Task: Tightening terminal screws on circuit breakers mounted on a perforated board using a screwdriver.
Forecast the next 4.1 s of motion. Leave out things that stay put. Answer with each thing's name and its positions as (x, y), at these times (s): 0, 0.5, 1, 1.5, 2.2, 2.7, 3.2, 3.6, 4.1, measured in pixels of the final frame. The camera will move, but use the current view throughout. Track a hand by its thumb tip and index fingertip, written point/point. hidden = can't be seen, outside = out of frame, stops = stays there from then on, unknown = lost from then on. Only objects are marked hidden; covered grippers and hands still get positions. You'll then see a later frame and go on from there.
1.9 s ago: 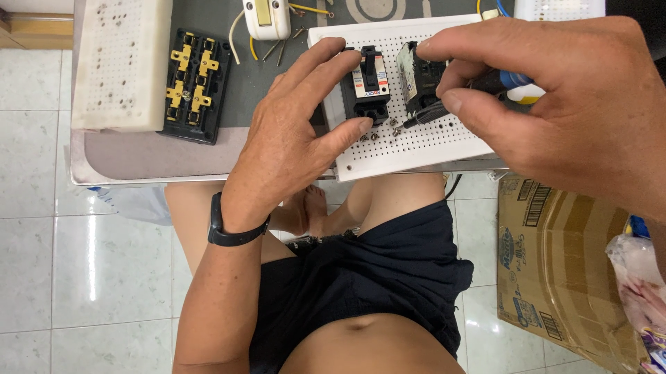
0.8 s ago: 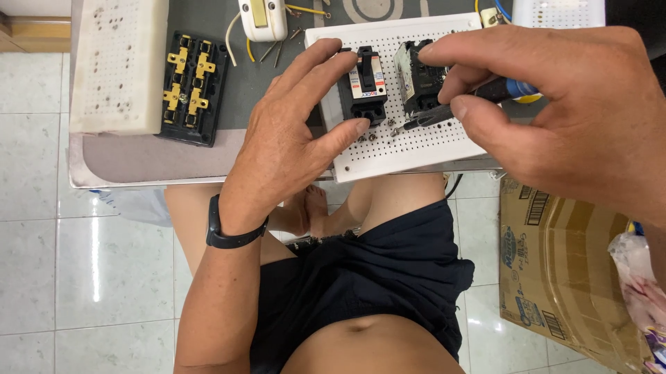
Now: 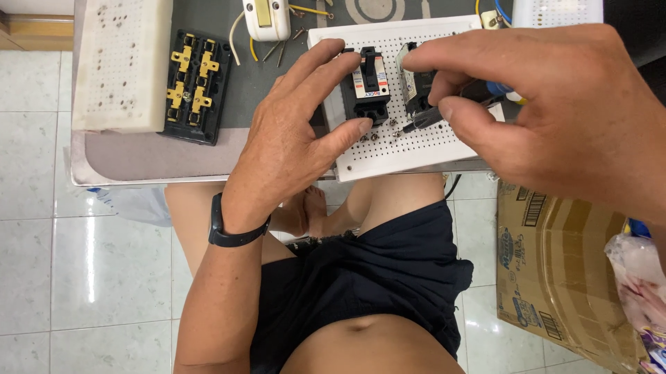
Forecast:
black screwdriver with blue cap: (465, 100) (436, 97) (440, 96) (449, 97) (452, 96) (446, 97) (448, 89) (453, 94) (437, 98)
right hand: (453, 83)/(411, 64) (439, 98)/(386, 67) (435, 90)/(401, 70) (435, 105)/(409, 70) (441, 92)/(415, 55) (444, 82)/(412, 47) (412, 87)/(421, 49) (437, 111)/(461, 71) (422, 102)/(415, 79)

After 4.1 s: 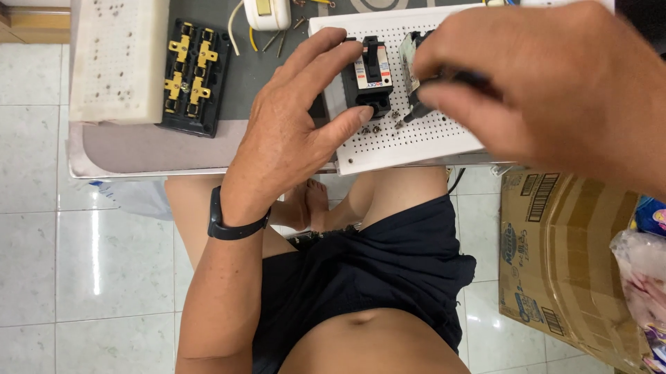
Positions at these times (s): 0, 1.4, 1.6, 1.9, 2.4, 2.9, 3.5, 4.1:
black screwdriver with blue cap: (442, 86) (459, 89) (461, 94) (460, 94) (628, 76) (598, 102) (612, 118) (608, 74)
left hand: (367, 110)/(358, 46) (366, 110)/(354, 45) (368, 114)/(356, 47) (369, 112)/(355, 47) (379, 118)/(372, 31) (389, 114)/(371, 36) (386, 118)/(372, 31) (380, 114)/(364, 36)
right hand: (427, 91)/(420, 66) (433, 93)/(522, 70) (461, 104)/(487, 71) (463, 102)/(476, 80) outside/(648, 114) (642, 114)/(611, 108) (661, 112)/outside (613, 52)/(616, 45)

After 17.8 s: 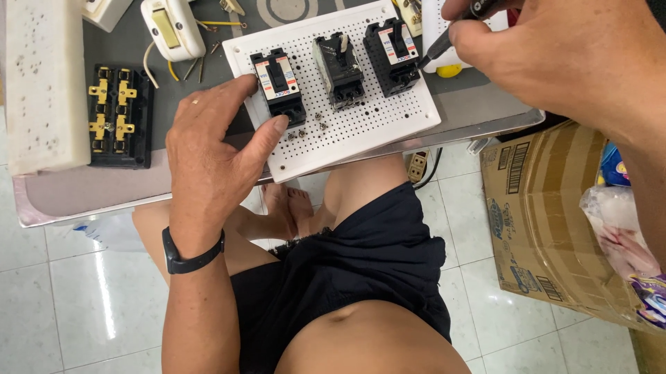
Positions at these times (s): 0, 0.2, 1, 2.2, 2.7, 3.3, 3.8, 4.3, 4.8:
black screwdriver with blue cap: hidden hidden (446, 50) (425, 59) (426, 59) (433, 57) (435, 57) (425, 59) (430, 56)

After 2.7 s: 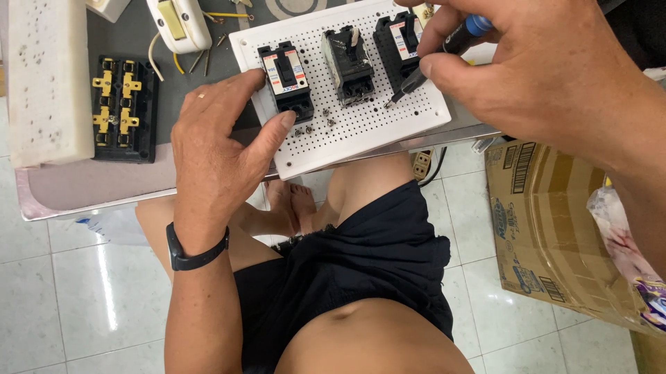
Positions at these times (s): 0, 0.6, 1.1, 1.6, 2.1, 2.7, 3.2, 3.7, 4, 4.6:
black screwdriver with blue cap: (440, 55) (447, 53) (450, 53) (438, 55) (444, 52) (449, 47) (455, 48) (456, 57) (459, 56) (450, 67)
right hand: (448, 60)/(437, 49) (445, 48)/(441, 44) (449, 49)/(444, 47) (438, 62)/(434, 51) (438, 55)/(440, 48) (435, 41)/(437, 48) (445, 43)/(447, 49) (442, 46)/(462, 49) (455, 40)/(461, 53) (455, 48)/(416, 29)

